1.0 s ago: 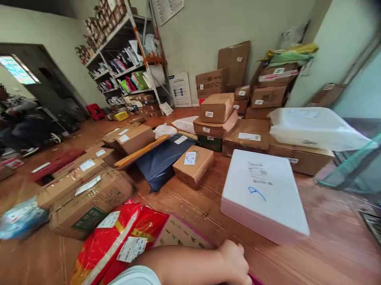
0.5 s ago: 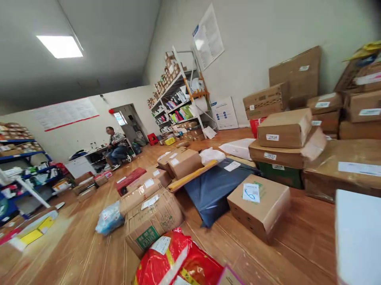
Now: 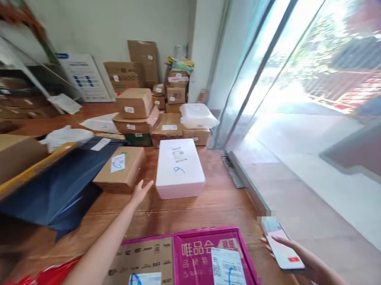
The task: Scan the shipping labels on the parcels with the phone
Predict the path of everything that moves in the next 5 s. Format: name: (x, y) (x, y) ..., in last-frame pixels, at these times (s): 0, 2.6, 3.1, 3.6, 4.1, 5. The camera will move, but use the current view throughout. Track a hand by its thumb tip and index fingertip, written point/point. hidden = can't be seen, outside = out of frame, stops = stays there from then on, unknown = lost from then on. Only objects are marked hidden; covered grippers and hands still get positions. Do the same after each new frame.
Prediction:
white foam box: (180, 167) (180, 167) (201, 170) (235, 184) (258, 209) (263, 208)
smartphone: (282, 245) (240, 211) (236, 181) (283, 209) (339, 268) (279, 259)
left hand: (151, 180)/(145, 177) (161, 185)/(155, 182) (192, 186)/(186, 181) (226, 211)/(213, 196) (231, 245)/(216, 219) (231, 237)/(213, 216)
right hand: (268, 237)/(266, 237) (227, 210)/(232, 208) (226, 181)/(230, 180) (268, 203)/(273, 203) (330, 258)/(319, 244) (300, 260)/(272, 244)

